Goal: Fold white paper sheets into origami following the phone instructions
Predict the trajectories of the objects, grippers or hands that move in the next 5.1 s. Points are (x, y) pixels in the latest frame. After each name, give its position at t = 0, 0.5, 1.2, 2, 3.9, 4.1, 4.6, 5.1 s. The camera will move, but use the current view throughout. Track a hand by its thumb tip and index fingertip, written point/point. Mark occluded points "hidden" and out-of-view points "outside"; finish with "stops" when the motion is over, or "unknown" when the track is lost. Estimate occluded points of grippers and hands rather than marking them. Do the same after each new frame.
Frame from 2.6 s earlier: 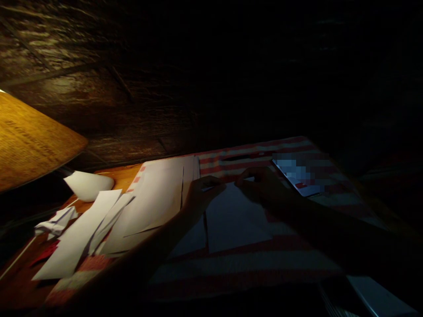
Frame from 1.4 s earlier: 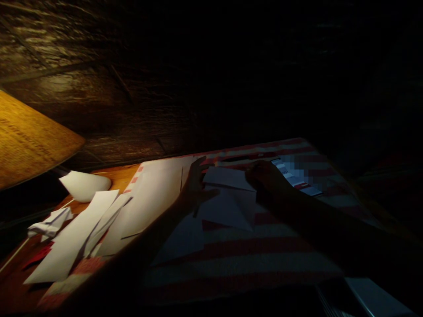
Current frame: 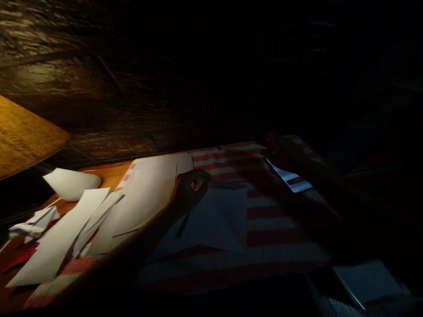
creased white paper sheet: (217, 218) (211, 223) (224, 225) (227, 228) stops
knife with red handle: (259, 145) (250, 201) (247, 195) (243, 186) (240, 186) (241, 187) (236, 186) (226, 185)
left hand: (206, 183)/(212, 182) (204, 186)/(211, 186) (237, 245)/(239, 202) (231, 252)/(237, 209) (231, 251)/(238, 210) (230, 251)/(238, 210) (232, 252)/(239, 211) (233, 253)/(239, 211)
right hand: (263, 149)/(264, 142) (273, 206)/(263, 196) unknown

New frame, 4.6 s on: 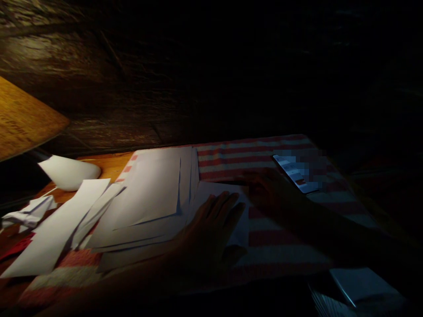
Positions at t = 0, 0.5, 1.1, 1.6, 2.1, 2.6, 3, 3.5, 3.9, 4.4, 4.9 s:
creased white paper sheet: (237, 227) (236, 226) (235, 226) (239, 229) (238, 236) (229, 221) stops
knife with red handle: (245, 183) (235, 182) (231, 172) (242, 150) stops
white paper strip: hidden hidden hidden hidden hidden (229, 170) (270, 128) (255, 143) (265, 151) (173, 178) (84, 212)
left hand: (237, 250)/(245, 208) (238, 250)/(245, 208) (238, 250)/(245, 207) (235, 249)/(251, 215) (233, 232)/(242, 224) (220, 172)/(222, 163) (239, 185)/(245, 177) (246, 179)/(241, 187) (243, 171)/(238, 168) (164, 169)/(158, 179) (79, 204)/(56, 209)
right hand: (251, 191)/(242, 178) (238, 189)/(226, 181) (245, 180)/(241, 175) (246, 149)/(247, 151) (250, 149)/(247, 145) (246, 161)/(241, 167) (281, 134)/(286, 137) (268, 141)/(274, 146) (272, 142)/(275, 146) (247, 167)/(247, 165) (245, 172)/(245, 173)

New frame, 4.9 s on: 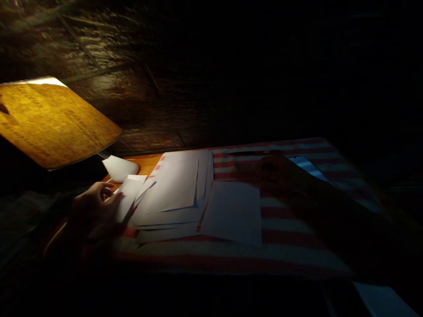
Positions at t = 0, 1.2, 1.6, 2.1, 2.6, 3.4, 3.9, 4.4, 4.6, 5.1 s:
creased white paper sheet: (233, 211) (240, 191) (238, 181) (235, 182) (235, 180) (235, 179) (230, 180) (227, 179) (228, 179) (229, 176)
left hand: (126, 191)/(112, 193) (228, 167)/(223, 172) (233, 173)/(231, 172) (231, 172)/(230, 172) (232, 173)/(231, 175) (233, 172)/(230, 178) (228, 167)/(236, 171) (232, 175)/(232, 175) (232, 172)/(232, 175) (230, 170)/(232, 175)
right hand: (255, 173)/(255, 174) (254, 166)/(264, 174) (257, 159)/(266, 168) (255, 171)/(259, 170) (252, 169)/(260, 171) (254, 164)/(264, 168) (240, 186)/(242, 188) (233, 204)/(232, 186) (239, 188)/(244, 169) (239, 192)/(241, 173)

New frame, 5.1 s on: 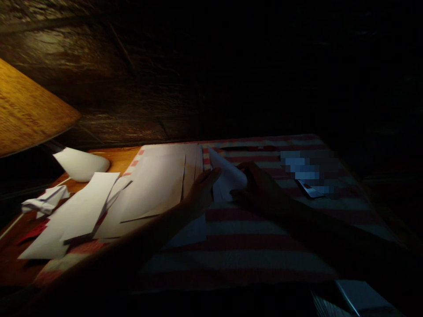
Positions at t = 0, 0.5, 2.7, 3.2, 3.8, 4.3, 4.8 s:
creased white paper sheet: (225, 178) (222, 176) (235, 176) (235, 180) (236, 183) stops
right hand: (233, 194)/(236, 171) (237, 182)/(234, 181) (251, 169)/(251, 168) (253, 162)/(262, 173) (261, 153)/(261, 167) (260, 153)/(264, 168) (260, 152)/(262, 165)

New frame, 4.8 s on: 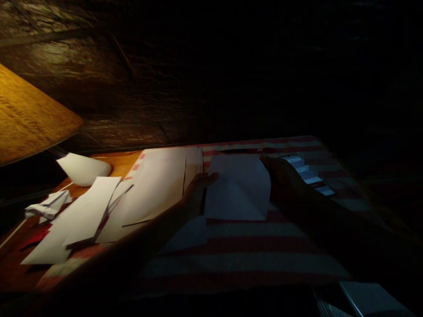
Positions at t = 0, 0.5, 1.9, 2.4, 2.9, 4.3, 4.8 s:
creased white paper sheet: (238, 187) (239, 186) (227, 167) (75, 195) (92, 214) (82, 219) (82, 219)
plain white paper sheet: (158, 183) (158, 183) (158, 183) (158, 183) (158, 183) (169, 161) (237, 162)
left hand: (222, 174)/(222, 183) (221, 173)/(220, 180) (209, 155)/(205, 156) (71, 172)/(70, 178) (78, 199)/(70, 191) (166, 161)/(157, 158) (226, 155)/(224, 150)
right hand: (259, 155)/(261, 168) (259, 154)/(257, 167) (267, 149)/(259, 163) (254, 161)/(255, 170) (252, 165)/(256, 175) (249, 165)/(252, 172) (256, 160)/(256, 164)

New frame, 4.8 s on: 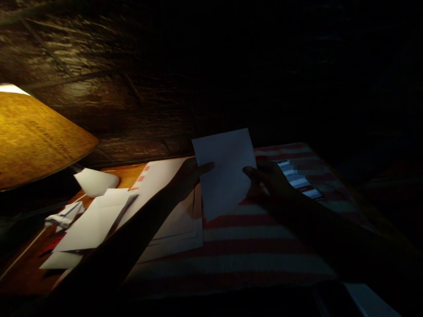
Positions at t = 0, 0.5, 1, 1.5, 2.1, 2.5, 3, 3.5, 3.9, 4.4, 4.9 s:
plain white paper sheet: (225, 171) (231, 176) (228, 178) (228, 191) (225, 180) (222, 178) (223, 178) (223, 178) (222, 179) (221, 180) (220, 181)
left hand: (217, 164)/(217, 160) (220, 178)/(220, 175) (216, 175)/(218, 174) (211, 176)/(215, 175) (218, 179)/(215, 170) (215, 176)/(213, 171) (216, 177)/(212, 169) (215, 177)/(212, 168) (215, 177)/(211, 168) (214, 174)/(214, 174) (213, 175)/(212, 171)
right hand: (244, 168)/(245, 172) (244, 170)/(244, 171) (244, 172)/(246, 176) (251, 176)/(243, 174) (253, 164)/(249, 158) (241, 176)/(242, 170) (241, 176)/(243, 167) (242, 176)/(243, 167) (242, 176)/(243, 167) (242, 178)/(242, 168) (240, 180)/(241, 168)

